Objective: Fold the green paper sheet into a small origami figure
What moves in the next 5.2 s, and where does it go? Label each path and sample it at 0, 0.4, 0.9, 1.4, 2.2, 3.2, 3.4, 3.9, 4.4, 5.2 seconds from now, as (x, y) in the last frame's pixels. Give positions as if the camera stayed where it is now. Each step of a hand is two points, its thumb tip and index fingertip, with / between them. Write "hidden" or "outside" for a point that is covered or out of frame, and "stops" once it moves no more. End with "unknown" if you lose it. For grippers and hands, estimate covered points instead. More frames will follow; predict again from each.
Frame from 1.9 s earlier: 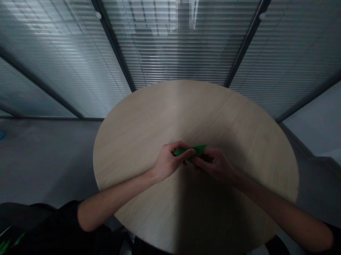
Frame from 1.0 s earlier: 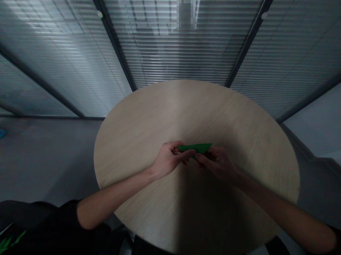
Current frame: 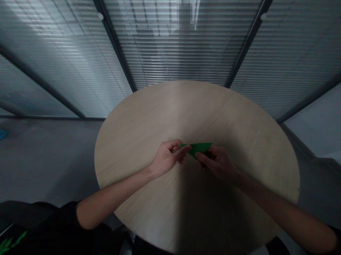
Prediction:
left hand: (192, 145)/(183, 155) (184, 137)/(183, 154) (199, 155)/(192, 158) (192, 146)/(184, 152) (194, 148)/(188, 151) (194, 154)/(191, 145) (195, 158)/(192, 152) (187, 152)/(188, 152) (187, 146)/(191, 155) (192, 150)/(188, 149)
right hand: (195, 154)/(198, 161) (194, 154)/(199, 161) (194, 152)/(198, 160) (194, 151)/(199, 161) (195, 146)/(196, 157) (197, 149)/(192, 149) (197, 148)/(193, 148) (194, 153)/(193, 149) (195, 151)/(193, 150) (195, 152)/(195, 156)

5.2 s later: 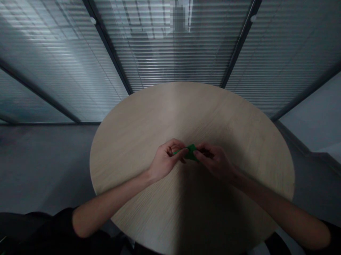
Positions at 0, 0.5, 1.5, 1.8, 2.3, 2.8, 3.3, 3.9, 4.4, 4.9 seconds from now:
left hand: (189, 150)/(185, 150) (192, 155)/(188, 158) (188, 146)/(187, 151) (192, 151)/(185, 147) (192, 151)/(188, 148) (189, 146)/(189, 150) (188, 145)/(185, 148) (188, 145)/(186, 146) (188, 145)/(186, 147) (191, 149)/(189, 152)
right hand: (193, 152)/(193, 156) (194, 156)/(193, 157) (196, 147)/(193, 148) (192, 150)/(191, 153) (192, 150)/(192, 155) (193, 151)/(193, 153) (191, 154)/(191, 158) (190, 156)/(189, 160) (189, 158)/(191, 160) (193, 149)/(194, 152)

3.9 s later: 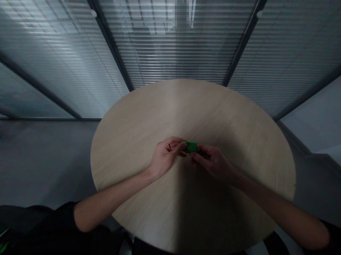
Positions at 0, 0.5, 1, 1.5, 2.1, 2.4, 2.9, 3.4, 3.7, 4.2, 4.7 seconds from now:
green folded paper: (191, 147) (191, 147) (194, 153) (194, 156) (193, 157) (193, 157) (194, 153) (190, 156) (191, 157) (192, 159) (191, 160)
left hand: (189, 143)/(187, 144) (189, 144)/(187, 145) (192, 148)/(189, 151) (193, 150)/(192, 153) (193, 149)/(191, 156) (192, 148)/(190, 155) (191, 149)/(191, 149) (191, 147)/(188, 153) (194, 147)/(188, 153) (195, 149)/(188, 156) (195, 150)/(188, 156)
right hand: (190, 154)/(190, 158) (190, 156)/(191, 158) (194, 147)/(194, 150) (192, 150)/(193, 154) (191, 151)/(194, 157) (192, 150)/(194, 158) (193, 146)/(194, 154) (193, 151)/(192, 157) (193, 151)/(194, 158) (192, 151)/(194, 160) (190, 154)/(194, 161)

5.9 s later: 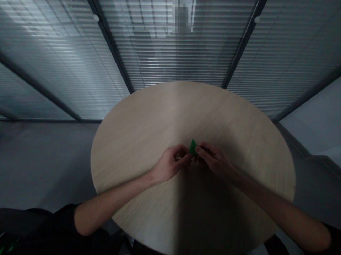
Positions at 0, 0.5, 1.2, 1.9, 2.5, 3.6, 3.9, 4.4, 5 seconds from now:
left hand: (194, 156)/(192, 159) (194, 156)/(191, 159) (195, 153)/(193, 156) (195, 152)/(188, 153) (190, 151)/(187, 152) (191, 148)/(193, 142) (190, 149)/(187, 146) (192, 154)/(190, 147) (182, 152)/(188, 149)
right hand: (194, 147)/(194, 156) (195, 147)/(195, 157) (195, 146)/(193, 149) (193, 155)/(192, 152) (197, 148)/(194, 150) (195, 153)/(196, 144) (194, 154)/(197, 146) (194, 156)/(199, 149) (193, 161)/(196, 154)

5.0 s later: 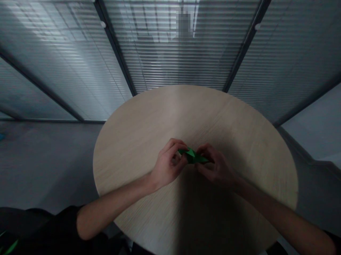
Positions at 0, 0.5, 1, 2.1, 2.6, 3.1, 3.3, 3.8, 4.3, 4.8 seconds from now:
left hand: (183, 155)/(189, 153) (192, 161)/(193, 155) (194, 164)/(195, 151) (193, 161)/(191, 158) (189, 156)/(188, 155) (186, 157)/(188, 152) (187, 159)/(192, 154) (188, 160)/(193, 157) (191, 160)/(191, 158) (192, 159)/(187, 157)
right hand: (194, 165)/(197, 158) (195, 161)/(194, 152) (198, 160)/(197, 157) (198, 156)/(196, 156) (199, 156)/(198, 154) (203, 155)/(200, 153) (201, 155)/(198, 153) (202, 155)/(198, 153) (199, 157)/(197, 155) (198, 156)/(199, 157)

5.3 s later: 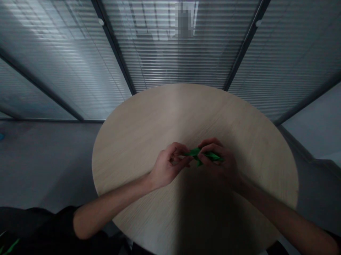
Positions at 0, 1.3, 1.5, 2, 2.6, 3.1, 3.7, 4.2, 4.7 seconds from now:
left hand: (192, 158)/(187, 154) (192, 159)/(191, 158) (195, 163)/(194, 155) (191, 162)/(192, 156) (194, 162)/(192, 158) (195, 160)/(188, 158) (194, 158)/(186, 157) (195, 158)/(189, 158) (197, 161)/(189, 155)
right hand: (199, 154)/(200, 156) (198, 155)/(198, 158) (198, 157)/(198, 158) (197, 161)/(197, 160) (198, 158)/(198, 158) (199, 156)/(201, 158) stops

